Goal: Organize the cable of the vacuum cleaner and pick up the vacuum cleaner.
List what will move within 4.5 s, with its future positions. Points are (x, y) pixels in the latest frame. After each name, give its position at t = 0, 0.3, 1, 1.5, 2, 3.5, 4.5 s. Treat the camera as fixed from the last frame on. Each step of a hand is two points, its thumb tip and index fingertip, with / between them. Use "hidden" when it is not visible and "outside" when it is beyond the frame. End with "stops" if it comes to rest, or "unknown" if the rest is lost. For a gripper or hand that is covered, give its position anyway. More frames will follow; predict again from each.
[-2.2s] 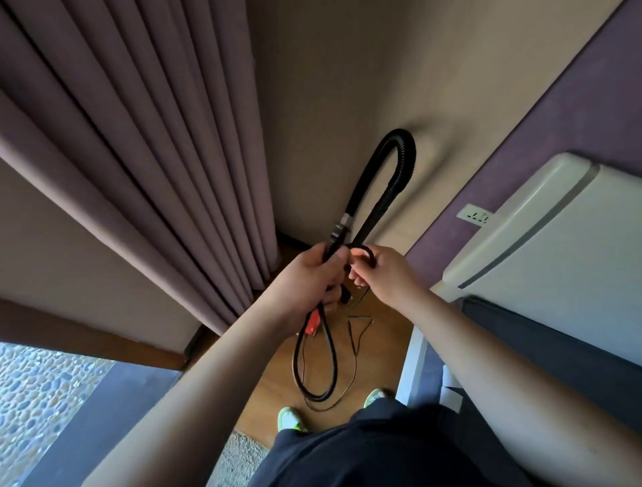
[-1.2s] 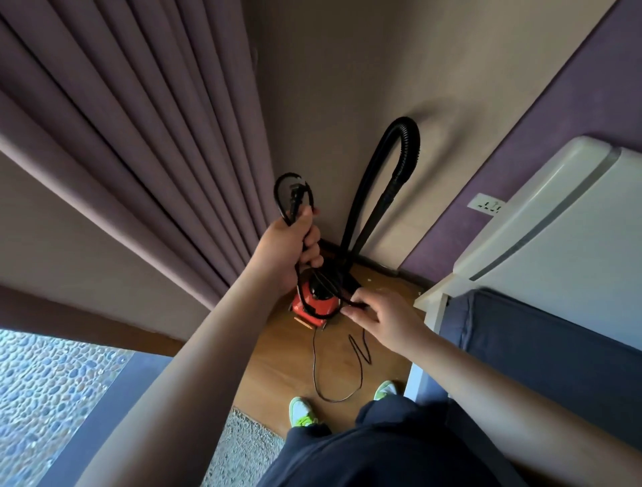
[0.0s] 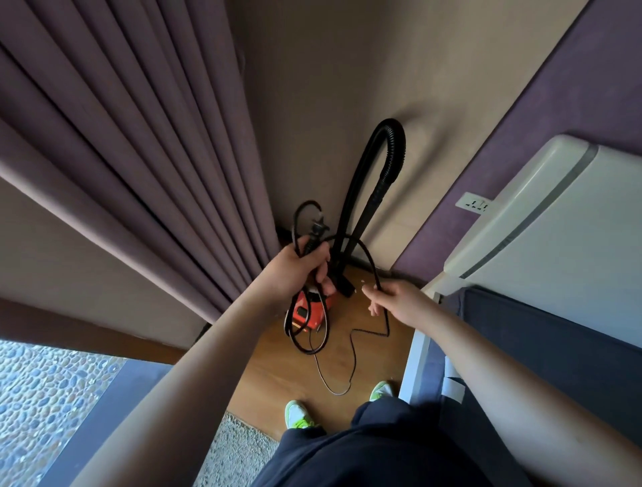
black power cord: (309, 281) (280, 274) (298, 276) (270, 300) (314, 307) (289, 268) (316, 284)
left hand: (326, 247)/(327, 260) (296, 241)/(293, 248) (311, 245)/(305, 250) (305, 285)/(301, 291) (335, 313)/(328, 308) (309, 253)/(309, 251) (337, 274)/(334, 278)
right hand: (362, 287)/(373, 313) (376, 309)/(374, 328) (325, 331)/(340, 335) (370, 323)/(372, 331) (352, 305)/(352, 313) (320, 282)/(322, 293) (302, 293)/(314, 285)

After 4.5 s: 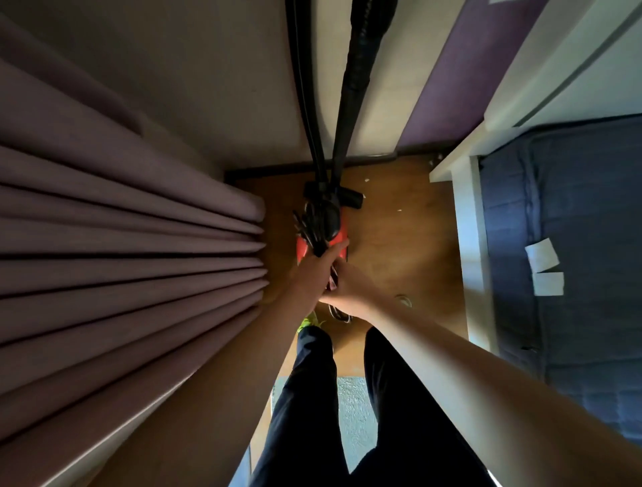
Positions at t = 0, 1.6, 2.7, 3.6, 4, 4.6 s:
black power cord: (326, 266) (348, 234) (330, 238) (335, 245) (348, 243) (371, 257)
left hand: (350, 241)/(346, 242) (317, 225)/(315, 225) (312, 238)/(313, 226) (341, 183)/(328, 155) (350, 164)/(344, 155) (365, 173)/(353, 162)
right hand: (314, 290)/(323, 262) (343, 230)/(353, 235) (317, 235)/(320, 226) (320, 219)/(315, 225) (333, 219)/(331, 230) (349, 237)/(353, 254)

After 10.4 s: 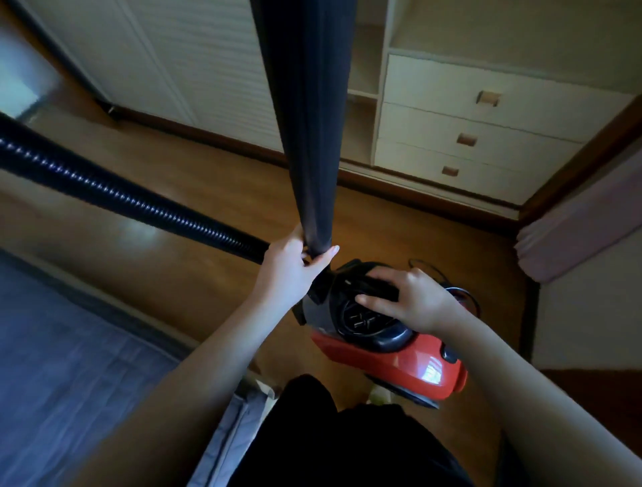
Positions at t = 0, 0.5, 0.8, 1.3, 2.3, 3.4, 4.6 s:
black power cord: (376, 316) (276, 222) (216, 185) (155, 123) (22, 80) outside outside
left hand: (334, 249)/(319, 242) (224, 184)/(212, 177) (156, 153)/(144, 149) (98, 105)/(87, 108) outside outside outside
right hand: (360, 294)/(357, 280) (253, 208)/(251, 205) (195, 174)/(196, 174) (133, 115)/(137, 121) outside/(6, 85) outside outside

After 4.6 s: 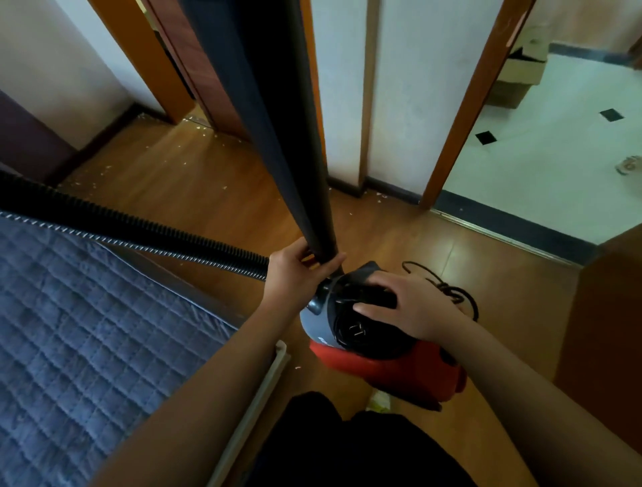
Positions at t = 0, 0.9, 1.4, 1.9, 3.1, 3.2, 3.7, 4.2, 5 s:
black power cord: (376, 326) (247, 141) (195, 89) (114, 86) (0, 51) outside outside outside (32, 128)
left hand: (340, 258)/(329, 247) (211, 99)/(202, 102) (148, 57)/(139, 61) (67, 72)/(57, 73) outside outside outside outside outside
right hand: (356, 303)/(356, 290) (231, 125)/(239, 128) (177, 77)/(184, 86) (94, 77)/(108, 87) outside outside outside outside (20, 125)/(35, 129)

